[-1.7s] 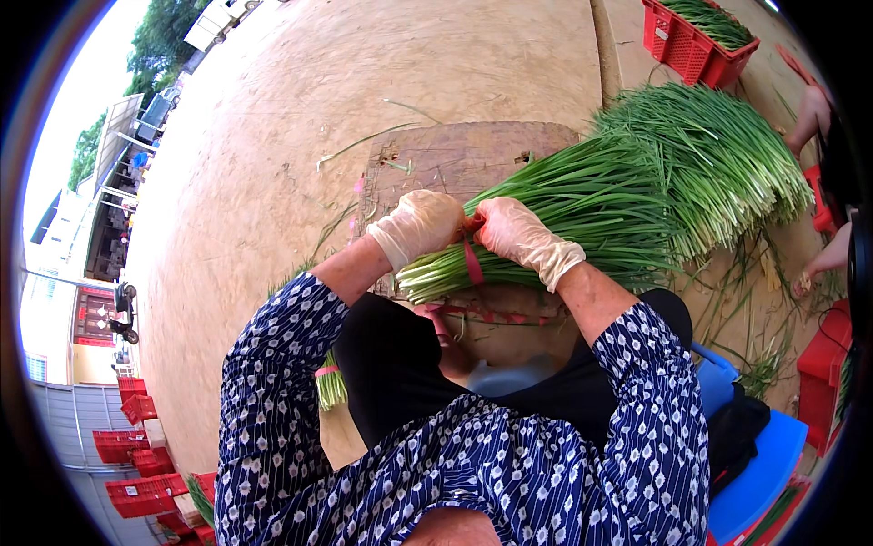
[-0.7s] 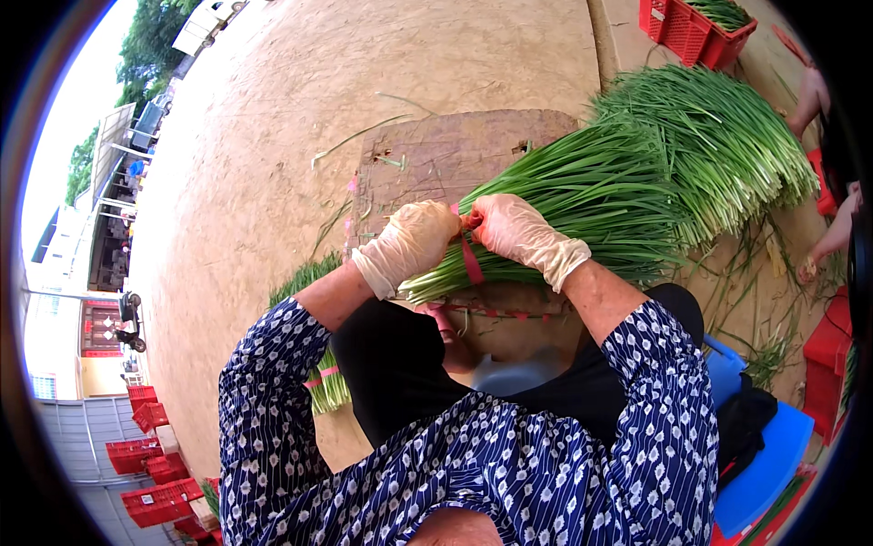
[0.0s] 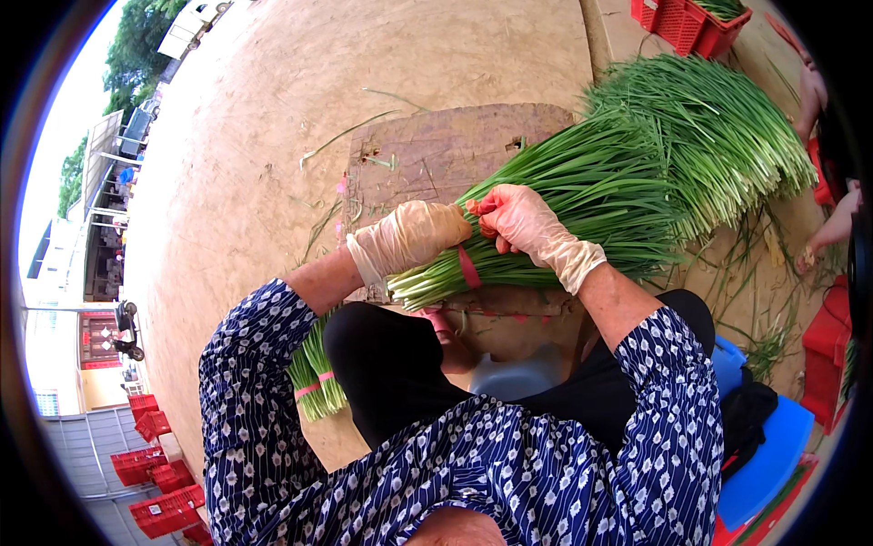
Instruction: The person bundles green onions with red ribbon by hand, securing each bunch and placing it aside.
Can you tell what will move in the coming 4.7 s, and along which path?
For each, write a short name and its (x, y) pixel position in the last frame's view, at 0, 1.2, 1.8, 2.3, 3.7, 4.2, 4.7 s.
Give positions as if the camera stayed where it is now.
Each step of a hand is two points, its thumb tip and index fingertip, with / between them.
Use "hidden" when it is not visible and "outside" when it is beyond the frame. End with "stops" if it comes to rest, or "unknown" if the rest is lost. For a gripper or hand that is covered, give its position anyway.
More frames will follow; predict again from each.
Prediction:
large green onion bundle tied with red ribbon: (559, 202) (554, 207) (545, 200) (547, 197) (530, 204) stops
left hand: (449, 242)/(456, 237) (451, 245)/(449, 235) (453, 234)/(454, 225) (444, 223)/(446, 215) (488, 258)/(485, 250) (484, 255)/(481, 248) (455, 315)/(447, 306)
right hand: (469, 206)/(480, 220) (481, 233)/(477, 228) (481, 227)/(474, 218) (476, 222)/(472, 215) (512, 262)/(508, 264) (506, 262)/(502, 260) (508, 244)/(506, 241)

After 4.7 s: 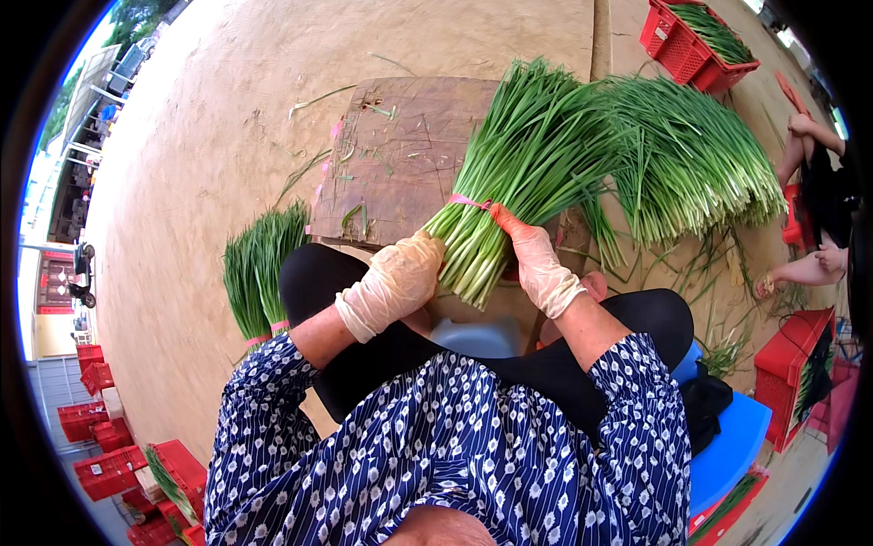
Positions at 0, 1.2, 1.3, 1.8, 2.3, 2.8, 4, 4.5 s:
large green onion bundle tied with red ribbon: (516, 171) (518, 166) (513, 166) (505, 186) (461, 46) (464, 52) (465, 179) (459, 177)
single green onion leaf: hidden (325, 205) (259, 135) hidden hidden hidden hidden hidden
left hand: (434, 267)/(427, 257) (360, 228)/(368, 222) (306, 144)/(280, 136) (490, 191)/(484, 178) (459, 114)/(401, 47) (480, 126)/(443, 78) (431, 201)/(426, 216) (434, 201)/(431, 211)
right hand: (495, 206)/(491, 206) (495, 196)/(496, 194) (493, 199)/(495, 195) (488, 240)/(493, 222) (484, 152)/(490, 115) (512, 97)/(502, 77) (541, 155)/(535, 163) (486, 243)/(491, 248)

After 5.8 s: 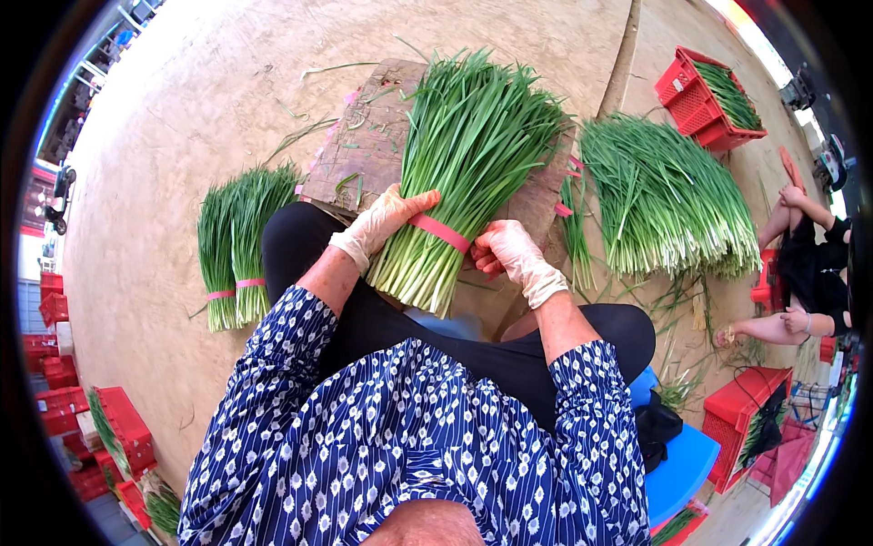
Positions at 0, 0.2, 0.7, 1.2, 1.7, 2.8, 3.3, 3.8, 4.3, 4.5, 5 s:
large green onion bundle tied with red ribbon: (461, 175) (463, 172) (462, 171) (457, 168) (460, 172) (211, 170) (229, 237) (222, 246) (247, 204) stops
left hand: (437, 193)/(432, 195) (438, 192)/(432, 194) (440, 192)/(428, 191) (442, 193)/(435, 194) (451, 206)/(429, 185) (205, 199)/(184, 180) (233, 267)/(205, 258) (253, 306)/(228, 290) (312, 184)/(299, 176) (387, 149)/(385, 121) (392, 254)/(427, 184)
right hand: (475, 243)/(475, 248) (475, 246)/(477, 255) (483, 235)/(480, 237) (454, 264)/(454, 268) (467, 211)/(466, 231) (307, 132)/(306, 135) (425, 147)/(421, 149) (455, 166)/(450, 169) (579, 148)/(568, 148) (640, 179)/(626, 177) (577, 307)/(580, 313)

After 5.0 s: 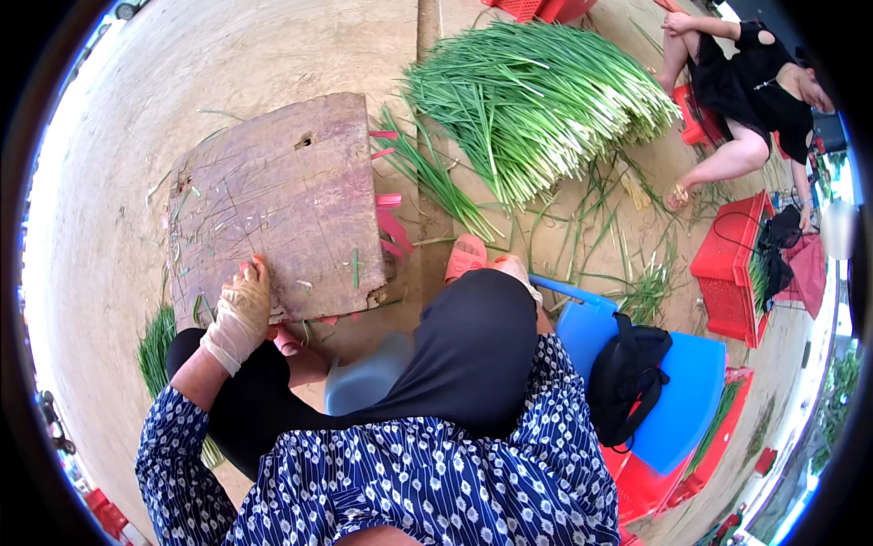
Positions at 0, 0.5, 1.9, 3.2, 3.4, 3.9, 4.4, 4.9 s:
small bunch of green onions: (436, 182) (460, 199) (395, 191) (504, 195) (545, 185) (592, 172) (663, 189) (528, 167)
loose red ribbon strip: (393, 229) hidden (386, 256) (413, 236) (432, 228) (457, 212) (578, 160) (460, 190)
left hand: (269, 340)/(251, 265) (264, 336)/(244, 266) (259, 301)/(252, 267) (257, 299)/(248, 265) (260, 297)/(252, 260) (264, 289)/(255, 253) (274, 305)/(267, 260) (447, 214)/(451, 204)
right hand: (485, 258)/(494, 260) (465, 221)/(470, 219) (399, 261)/(394, 253) (478, 245)/(474, 235) (505, 229)/(507, 220) (546, 199)/(553, 184) (618, 196)/(618, 185) (508, 197)/(502, 183)

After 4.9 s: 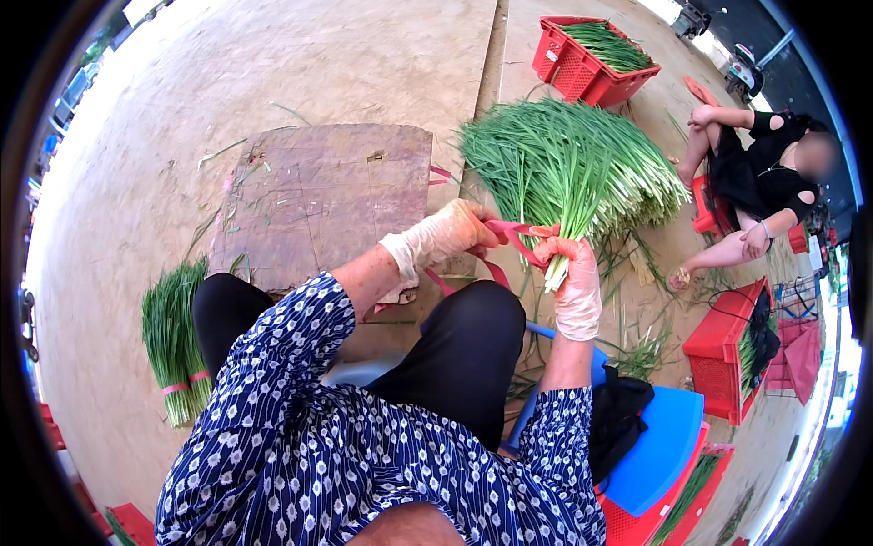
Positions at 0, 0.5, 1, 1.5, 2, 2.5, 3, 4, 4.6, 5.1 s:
small bunch of green onions: (576, 218) (489, 166) (477, 140) (338, 174) (320, 188) (330, 186) (325, 180) (320, 183) (315, 177) (317, 159)
loose red ribbon strip: (511, 232) (354, 197) (348, 209) (332, 207) (326, 214) (339, 212) (334, 215) (333, 217) (348, 219) (348, 219)
left hand: (503, 244)/(505, 239) (290, 202)/(292, 198) (274, 218)/(270, 230) (278, 212)/(277, 221) (245, 190)/(236, 186) (338, 236)/(314, 240) (289, 213)/(270, 210) (303, 226)/(279, 216) (303, 235)/(285, 215) (321, 192)/(321, 168)
right hand: (551, 243)/(548, 232) (470, 205)/(468, 198) (473, 175)/(473, 179) (330, 214)/(322, 226) (313, 239)/(314, 248) (361, 216)/(365, 198) (375, 217)/(375, 205) (365, 213)/(365, 206) (409, 188)/(411, 184) (613, 193)/(651, 147)

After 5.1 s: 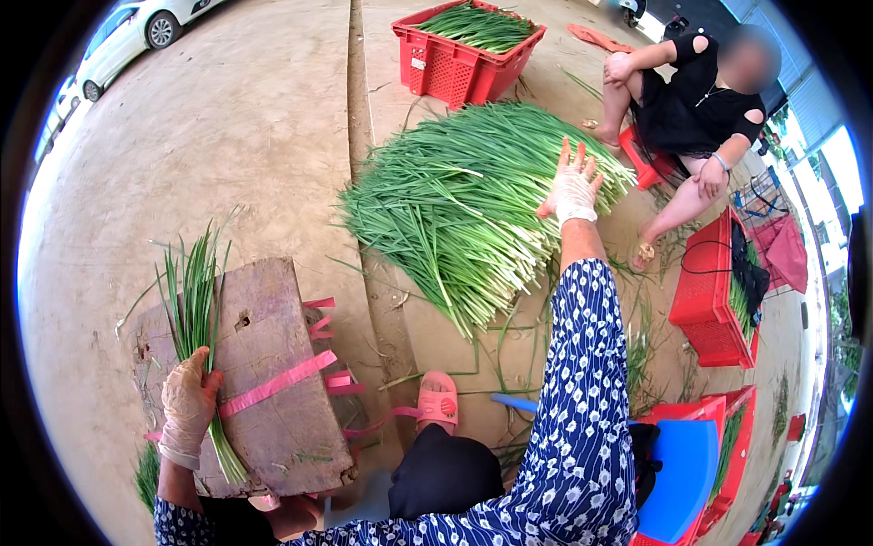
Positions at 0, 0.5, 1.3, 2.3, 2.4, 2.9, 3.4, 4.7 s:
thick handful of green onions: (532, 164) (531, 169) (504, 199) (274, 221) (245, 219) (197, 226) (172, 259) (218, 341)
left hand: (215, 379)/(203, 351) (303, 302)/(303, 273) (529, 254)/(529, 258) (325, 392)/(222, 269) (304, 394)/(193, 275) (153, 305)/(206, 263) (206, 342)/(138, 262) (253, 396)/(186, 369)
right hand: (542, 212)/(571, 137) (554, 204)/(564, 196) (494, 282)/(509, 275) (261, 341)/(252, 262) (235, 367)/(213, 288) (218, 367)/(205, 317) (157, 337)/(152, 303) (190, 357)/(217, 293)

